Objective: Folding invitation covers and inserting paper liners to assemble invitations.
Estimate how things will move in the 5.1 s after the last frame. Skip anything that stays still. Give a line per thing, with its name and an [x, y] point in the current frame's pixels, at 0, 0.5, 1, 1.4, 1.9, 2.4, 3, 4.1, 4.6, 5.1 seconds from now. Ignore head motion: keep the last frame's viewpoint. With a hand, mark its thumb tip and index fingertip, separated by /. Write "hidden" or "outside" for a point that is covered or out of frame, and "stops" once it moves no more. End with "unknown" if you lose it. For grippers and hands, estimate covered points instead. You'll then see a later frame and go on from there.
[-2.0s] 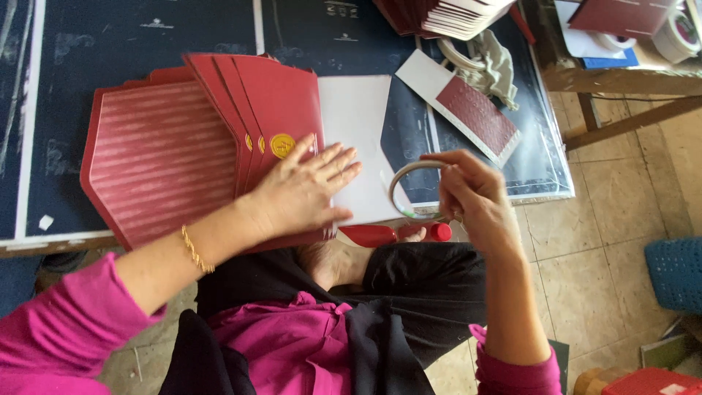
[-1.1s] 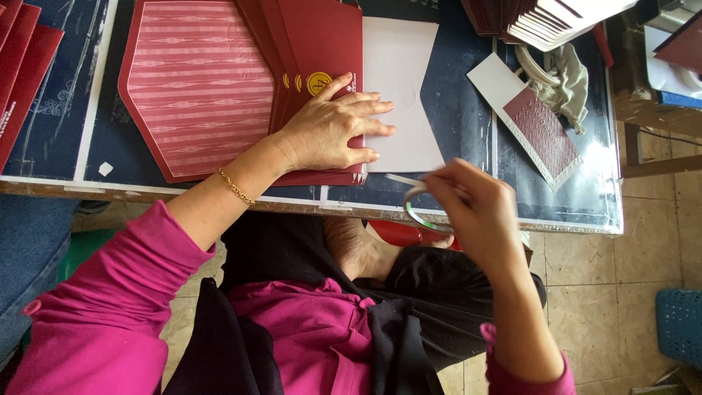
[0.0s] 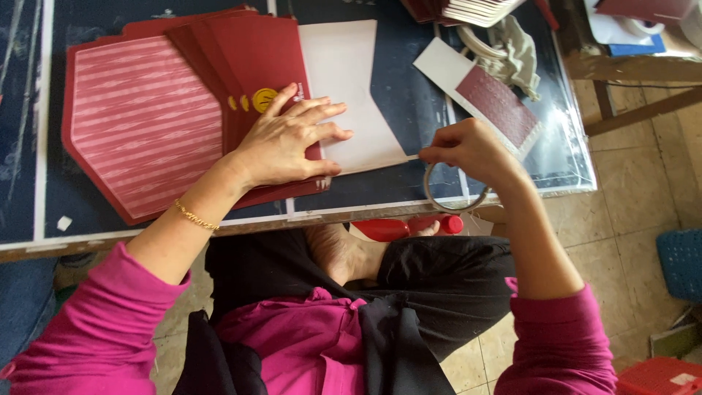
thin tape roll: [456, 182] [454, 187] [448, 192] [471, 195] [387, 59] [335, 62] [334, 63] [407, 68] [402, 73] [458, 106]
stack of red invitation covers with striped lining: [228, 115] [236, 118] [238, 107] [239, 109] [245, 107] [220, 111] [218, 110] [227, 114] stops
left hand: [342, 173]/[342, 141] [344, 174]/[342, 142] [397, 154]/[404, 126] [398, 154]/[407, 123] [327, 50]/[329, 53] [288, 36]/[274, 22] [288, 37]/[285, 36] [306, 42]/[314, 45] [359, 29]/[365, 4] [356, 26]/[367, 1]
right hand: [422, 157]/[436, 164] [416, 160]/[431, 166] [409, 157]/[430, 166] [463, 147]/[479, 166] outside/[379, 13] [308, 19]/[311, 31] [302, 23]/[309, 35] [371, 38]/[392, 41] [384, 33]/[394, 43] [444, 37]/[443, 31]

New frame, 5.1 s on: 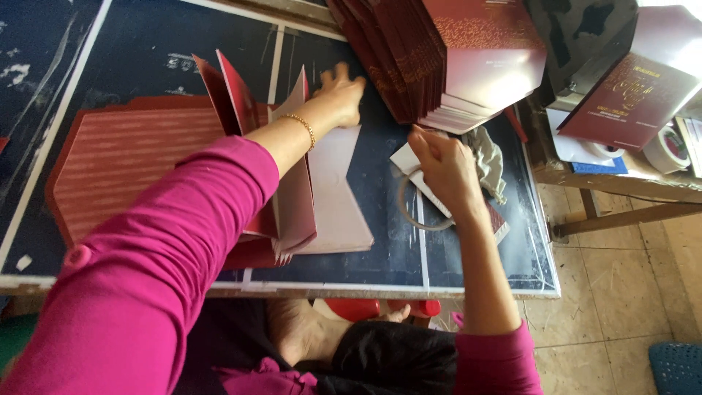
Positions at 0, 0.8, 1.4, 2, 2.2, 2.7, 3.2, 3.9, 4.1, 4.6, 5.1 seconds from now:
stack of red invitation covers with striped lining: [214, 176] [178, 190] [180, 184] [179, 186] [188, 183] [167, 183] [164, 191] [183, 179] [187, 182] [179, 187] [193, 185]
left hand: [344, 112]/[356, 92] [277, 219]/[283, 174] [278, 197]/[284, 181] [219, 140]/[237, 133] [261, 141]/[263, 128] [273, 195]/[271, 172] [272, 198]/[281, 177] [296, 198]/[294, 177] [285, 200]/[290, 179] [275, 193]/[280, 178] [100, 132]/[144, 113]
right hand: [415, 139]/[417, 131] [333, 213]/[364, 196] [329, 166]/[322, 193] [252, 162]/[265, 125] [256, 180]/[270, 144] [298, 196]/[346, 176] [282, 153]/[283, 126] [304, 192]/[349, 174] [315, 194]/[354, 174] [272, 164]/[276, 129] [270, 169]/[279, 131]

